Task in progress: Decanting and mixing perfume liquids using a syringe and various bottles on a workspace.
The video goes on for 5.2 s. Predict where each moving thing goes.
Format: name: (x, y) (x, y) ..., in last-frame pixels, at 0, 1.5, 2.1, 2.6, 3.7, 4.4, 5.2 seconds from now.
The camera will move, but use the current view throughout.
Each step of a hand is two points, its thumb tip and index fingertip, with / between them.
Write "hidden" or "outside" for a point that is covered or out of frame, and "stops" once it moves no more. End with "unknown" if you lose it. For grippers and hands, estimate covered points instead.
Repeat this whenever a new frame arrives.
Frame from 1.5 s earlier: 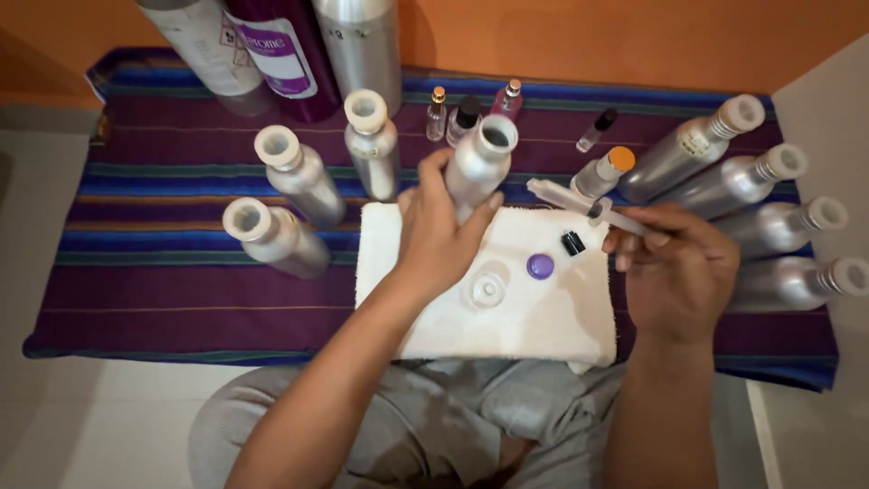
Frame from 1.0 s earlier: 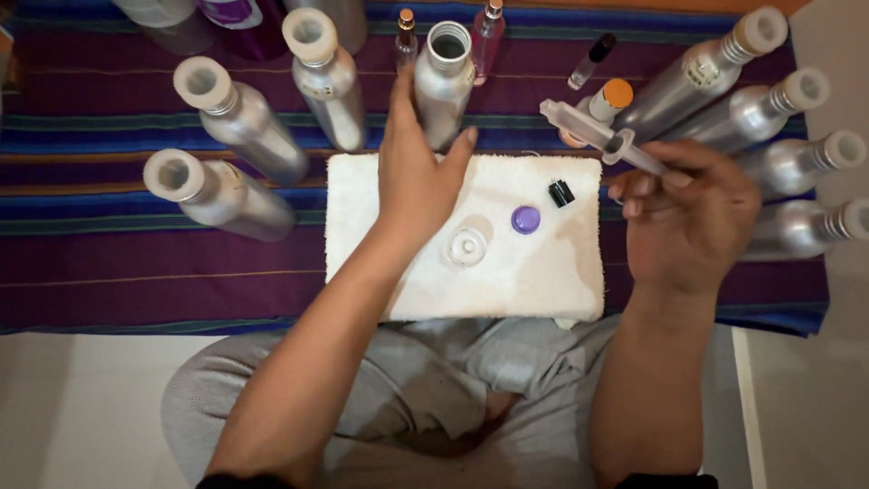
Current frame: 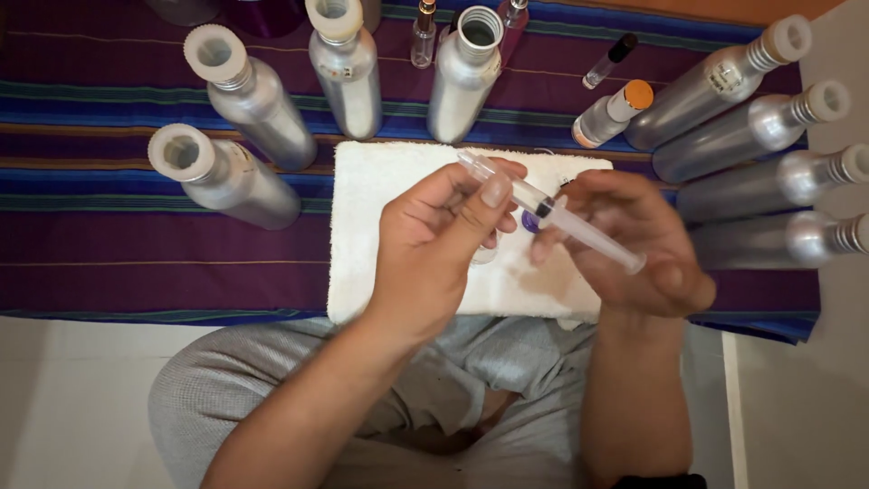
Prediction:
clear plastic syringe: (546, 209) (587, 206) (533, 218) (531, 220) (525, 216) (509, 213) (500, 200)
clear ribbed glass perfume bottle: (483, 251) (459, 219) (451, 205) (455, 209) (455, 208) (454, 208) (468, 220)
left hand: (501, 187)/(519, 176) (458, 242)/(467, 188) (448, 225)/(455, 176) (450, 226)/(461, 179) (449, 227)/(460, 180) (449, 227)/(458, 182) (473, 239)/(468, 194)
right hand: (658, 268)/(588, 181) (677, 257)/(589, 187) (628, 250)/(530, 199) (627, 242)/(535, 202) (590, 236)/(530, 202) (552, 230)/(529, 208) (504, 231)/(498, 202)

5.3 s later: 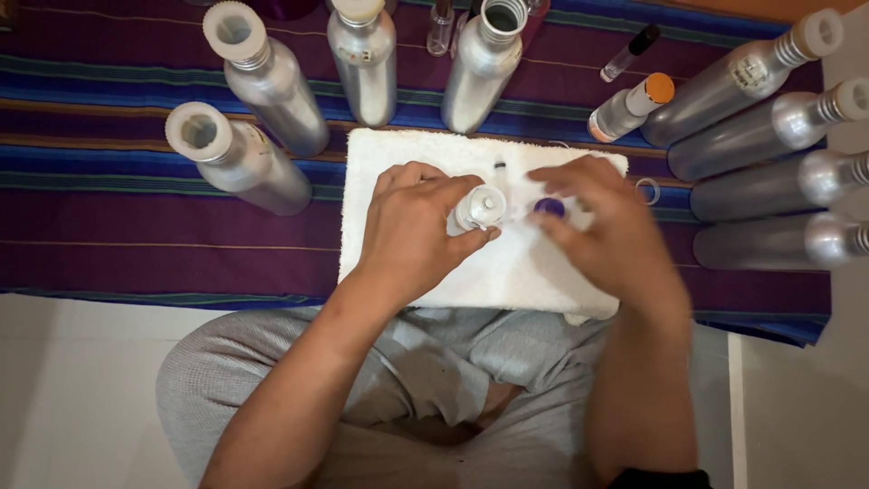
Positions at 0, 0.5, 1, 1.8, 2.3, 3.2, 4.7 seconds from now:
black bottle cap: hidden (587, 181) (583, 202) (546, 210) (528, 220) (527, 217) (605, 196)
black spray pump: hidden hidden (561, 202) (530, 210) (513, 220) hidden (508, 199)
left hand: (485, 229)/(479, 185) (500, 234)/(485, 190) (493, 227)/(488, 182) (495, 238)/(500, 188) (497, 246)/(502, 196) (498, 240)/(502, 194) (506, 232)/(489, 182)
right hand: (533, 213)/(531, 185) (584, 193)/(592, 168) (570, 216)/(577, 187) (542, 223)/(536, 194) (521, 235)/(518, 208) (521, 238)/(524, 210) (591, 208)/(604, 185)

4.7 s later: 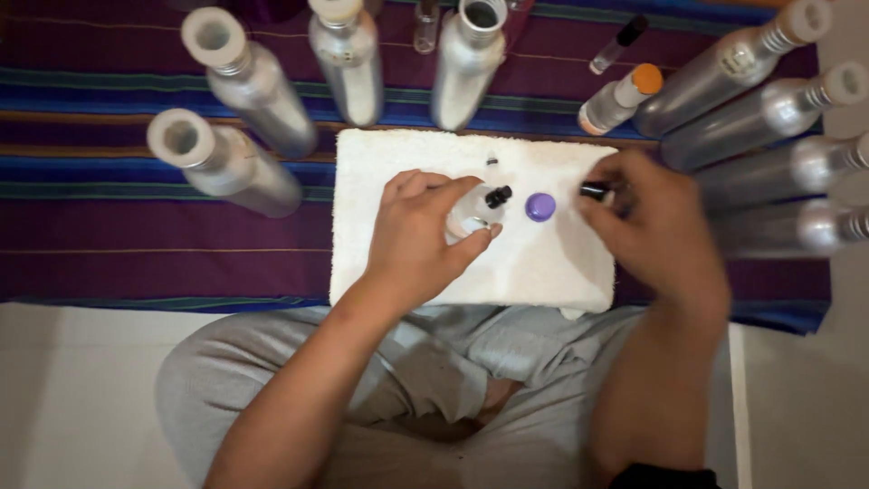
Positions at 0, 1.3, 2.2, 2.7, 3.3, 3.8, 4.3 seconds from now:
clear ribbed glass perfume bottle: (475, 215) (500, 223) (661, 189) (666, 189) (664, 191) (653, 192) (623, 192)
black bottle cap: (595, 192) (575, 193) stops
black spray pump: (498, 197) (521, 185) (715, 167) (716, 169) (710, 167) (695, 170) (664, 164)
left hand: (497, 230)/(479, 181) (468, 189)/(511, 205) (428, 168)/(451, 172) (415, 154)/(445, 169) (406, 152)/(442, 164) (403, 153)/(442, 161) (437, 174)/(460, 203)
right hand: (582, 204)/(594, 181) (478, 233)/(500, 169) (753, 153)/(682, 152) (738, 149)/(679, 159) (744, 143)/(679, 154) (727, 146)/(660, 155) (712, 136)/(622, 155)

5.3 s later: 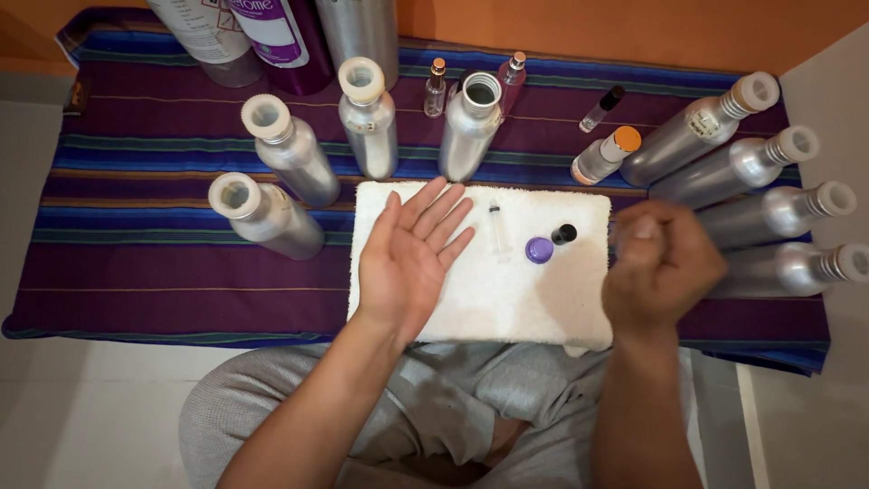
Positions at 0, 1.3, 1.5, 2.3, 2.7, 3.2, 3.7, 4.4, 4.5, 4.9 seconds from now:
clear ribbed glass perfume bottle: (618, 238) (671, 253) (578, 255) (486, 250) (486, 249) (484, 253) (495, 253) (552, 154) (553, 153) (558, 160)
black bottle cap: (563, 235) (563, 235) (564, 235) (564, 236) (571, 212) (520, 230) (533, 232) (577, 135) stops
black spray pump: hidden (710, 228) (604, 221) (510, 228) (513, 228) (509, 237) hidden hidden hidden hidden
left hand: (392, 196)/(442, 182) (474, 250)/(474, 211) (533, 306)/(511, 217) (510, 267)/(494, 228) (509, 267)/(493, 231) (513, 271)/(494, 230) (519, 281)/(501, 231) (484, 250)/(475, 227) stops
right hand: (646, 220)/(622, 218) (757, 200)/(692, 220) (649, 197)/(559, 226) (567, 256)/(550, 220) (563, 215)/(558, 182) (518, 239)/(519, 215) (514, 267)/(524, 200) (551, 158)/(569, 134) (559, 159)/(569, 134) (589, 135)/(590, 107)

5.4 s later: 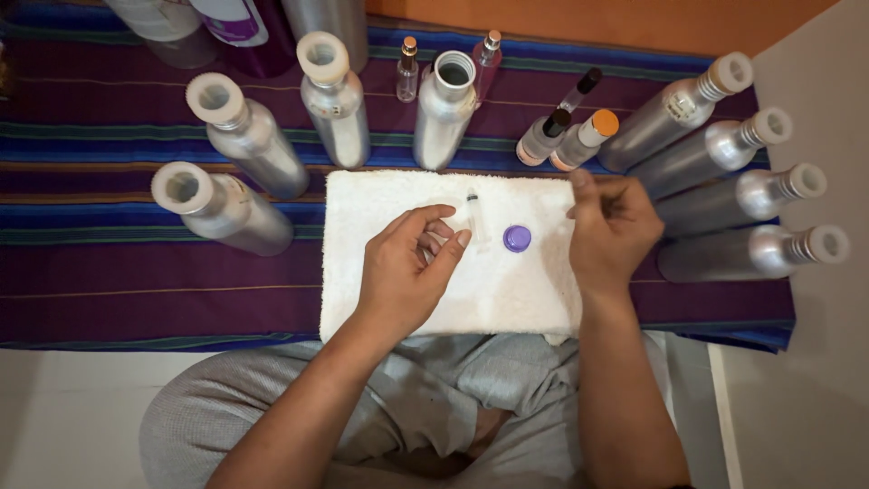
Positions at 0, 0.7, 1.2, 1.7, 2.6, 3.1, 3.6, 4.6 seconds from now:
round purple cap: (516, 238) (516, 238) (516, 238) (516, 238) (613, 235) (627, 205) (603, 190) (637, 155)
pink glass perfume bottle: (485, 68) (484, 55) (488, 218) (468, 255) stops
silver spray pump: (492, 41) (500, 38) (517, 200) (478, 248) stops
left hand: (462, 235)/(452, 215) (460, 237)/(450, 216) (428, 218)/(443, 209) (433, 229)/(458, 220) (450, 234)/(462, 219) stops
right hand: (579, 169)/(582, 196) (485, 72)/(489, 8) (492, 232)/(514, 151) (530, 229)/(537, 187) (607, 244)/(618, 224) (619, 213)/(631, 190) (597, 200)/(608, 175) (624, 163)/(631, 139)

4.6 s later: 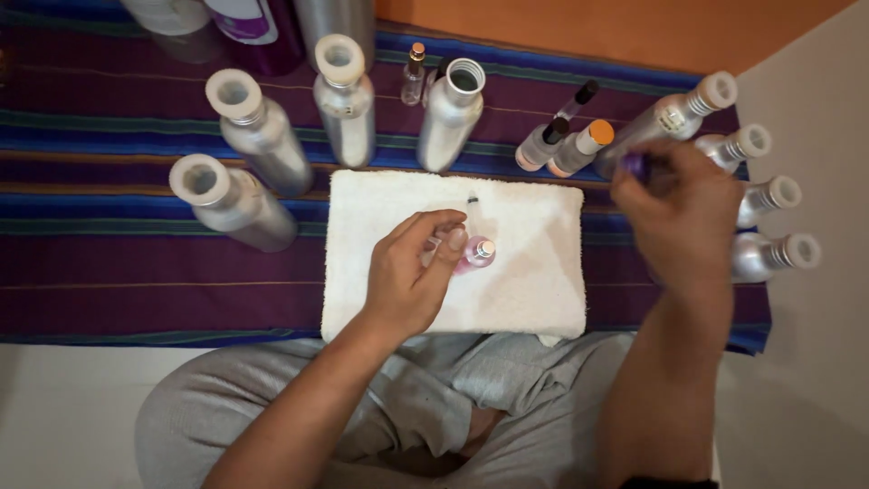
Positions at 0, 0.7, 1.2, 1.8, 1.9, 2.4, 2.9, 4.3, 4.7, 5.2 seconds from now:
open aluminium bottle: (451, 117) (451, 117) (451, 117) (451, 117) (451, 117) (451, 117) (451, 117) (451, 117) (451, 117) (434, 182)
clear plastic syringe: (475, 219) (475, 219) (475, 219) (475, 219) (475, 219) (475, 219) (475, 219) (475, 219) (475, 219) (507, 232)
round purple cap: (634, 166) (553, 101) (510, 66) stops
silver spray pump: (485, 249) (485, 249) (485, 249) (482, 238) (493, 237) (503, 257) (527, 262) (576, 227) stops
left hand: (460, 234)/(463, 220) (450, 234)/(456, 219) (467, 251)/(461, 219) (492, 265)/(483, 231) (484, 266)/(481, 228) (479, 271)/(476, 249) (481, 274)/(477, 252) (441, 207)/(429, 198) (485, 150)/(426, 76) (462, 209)/(433, 150)
right hand: (622, 172)/(628, 150) (515, 65)/(501, 56) (548, 82)/(541, 70) (524, 216)/(515, 212) (536, 223)/(519, 215) (505, 286)/(509, 246) (506, 267)/(497, 259) (504, 250)/(495, 236) (504, 262)/(494, 239) (521, 248)/(510, 236)

